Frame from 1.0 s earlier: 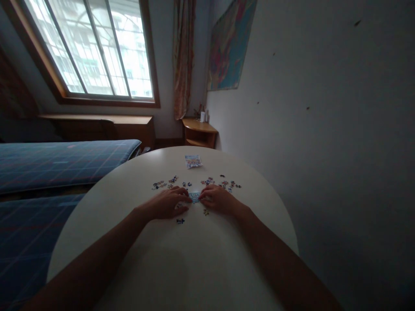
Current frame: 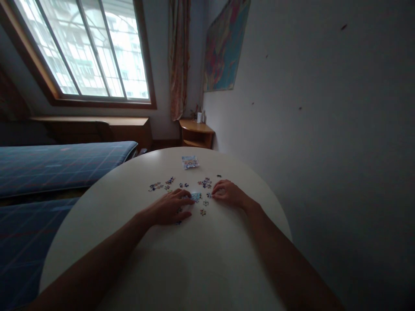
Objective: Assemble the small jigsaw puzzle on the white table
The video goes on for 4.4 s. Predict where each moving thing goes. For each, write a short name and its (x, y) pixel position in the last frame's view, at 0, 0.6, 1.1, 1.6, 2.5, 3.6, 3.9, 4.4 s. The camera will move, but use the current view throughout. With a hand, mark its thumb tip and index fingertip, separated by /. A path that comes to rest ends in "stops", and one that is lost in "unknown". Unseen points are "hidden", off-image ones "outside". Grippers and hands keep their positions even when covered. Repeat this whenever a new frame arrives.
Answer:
small pale jigsaw piece: (203, 213) (203, 213) (203, 213) (203, 213) (204, 206) (201, 201) stops
left hand: (190, 215)/(196, 204) (191, 217)/(199, 203) (191, 217)/(199, 203) (191, 218)/(200, 203) (191, 218)/(199, 203) (179, 199)/(184, 193) (177, 197)/(181, 194) (177, 197)/(180, 194)
right hand: (212, 197)/(212, 196) (205, 204)/(204, 202) (204, 201)/(201, 199) (203, 202)/(199, 202) (206, 209)/(204, 207) (211, 191)/(208, 183) (209, 191)/(207, 186) (203, 196)/(202, 191)

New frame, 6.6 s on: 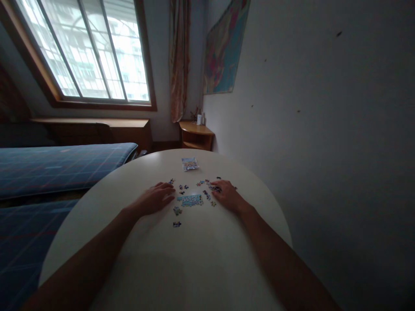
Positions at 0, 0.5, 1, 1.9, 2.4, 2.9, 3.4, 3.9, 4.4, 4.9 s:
left hand: (174, 197)/(177, 193) (168, 195)/(170, 191) (162, 190)/(167, 191) (162, 190)/(167, 191) (165, 188)/(171, 189) (174, 196)/(176, 195) (174, 213)/(174, 210) (173, 212)/(172, 211) (172, 212)/(172, 208) (170, 210)/(172, 205)
right hand: (213, 192)/(211, 184) (215, 189)/(211, 186) (237, 181)/(236, 179) (228, 186)/(222, 182) (230, 187)/(225, 185) (227, 189)/(223, 187) (232, 187)/(228, 186) (227, 187)/(227, 186) (236, 186)/(233, 184) (229, 189)/(232, 189)

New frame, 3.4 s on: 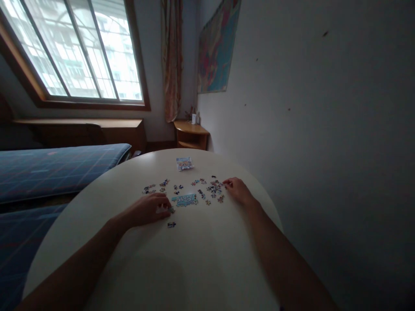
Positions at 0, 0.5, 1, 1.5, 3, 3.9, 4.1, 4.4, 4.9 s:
left hand: (169, 213)/(169, 210) (168, 212)/(167, 211) (167, 212)/(167, 209) (166, 211)/(167, 205) (167, 210)/(165, 205) (174, 206)/(171, 204) stops
right hand: (227, 185)/(223, 184) (222, 185)/(222, 185) (231, 184)/(228, 182) (225, 188)/(227, 187) (224, 187)/(225, 187) (190, 204)/(186, 196) (187, 209)/(182, 201) stops

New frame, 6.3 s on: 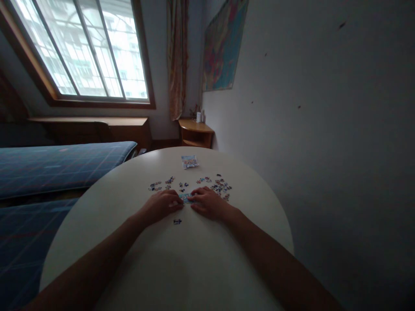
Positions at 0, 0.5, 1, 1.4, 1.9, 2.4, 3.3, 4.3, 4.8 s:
left hand: (182, 206)/(183, 206) (160, 188)/(161, 187) (155, 187)/(157, 188) (157, 187)/(160, 189) (158, 187)/(161, 188) (156, 186)/(159, 186) (147, 185)/(145, 182) (157, 191)/(156, 190) (156, 190)/(159, 190)
right hand: (192, 207)/(187, 200) (193, 206)/(188, 195) (207, 193)/(204, 184) (214, 189)/(213, 181) (216, 189)/(215, 182) (217, 186)/(216, 179) (233, 182)/(233, 177) (224, 190)/(225, 187) (223, 192)/(222, 190)

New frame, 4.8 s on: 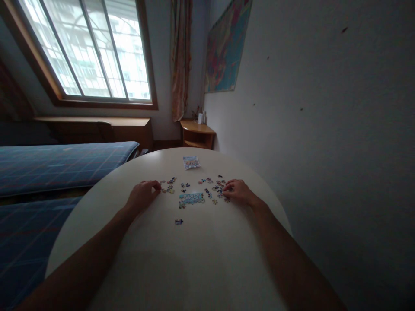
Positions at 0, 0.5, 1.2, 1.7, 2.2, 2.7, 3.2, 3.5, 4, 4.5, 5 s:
small light blue jigsaw piece: (160, 186) (160, 185) (190, 194) (183, 195) stops
left hand: (158, 190)/(160, 190) (157, 186)/(159, 187) (189, 196)/(190, 194) (182, 195)/(181, 197) (179, 193)/(182, 192) (181, 199)/(182, 198) (179, 197)/(181, 198) (176, 193)/(176, 189) (176, 192)/(175, 188) (175, 193)/(175, 190) (173, 189)/(172, 184)
right hand: (224, 193)/(223, 191) (224, 195)/(224, 192) (193, 197)/(193, 196) (191, 199)/(189, 196) (192, 205)/(188, 198) (191, 207)/(187, 199) (187, 208)/(184, 199) (187, 208)/(184, 199) (187, 208)/(184, 200) (187, 208)/(185, 199) (198, 196)/(196, 187)

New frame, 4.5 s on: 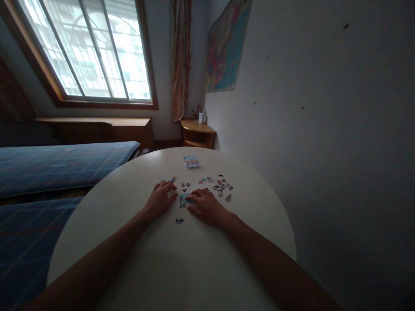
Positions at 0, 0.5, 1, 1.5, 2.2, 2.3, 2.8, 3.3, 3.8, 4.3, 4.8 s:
left hand: (176, 193)/(176, 189) (173, 189)/(172, 184) (167, 190)/(166, 183) (167, 190)/(165, 183) (167, 189)/(166, 184) (167, 189)/(166, 184) (167, 189)/(166, 184) (171, 191)/(172, 186) (171, 192)/(172, 189) stops
right hand: (188, 207)/(186, 198) (199, 195)/(197, 187) (232, 184)/(232, 181) (231, 184)/(231, 181) (231, 185)/(231, 181) (231, 185)/(231, 181) (231, 185)/(231, 181) (231, 185)/(231, 181) (231, 185)/(231, 181) (220, 181)/(220, 178) (213, 185)/(211, 181)

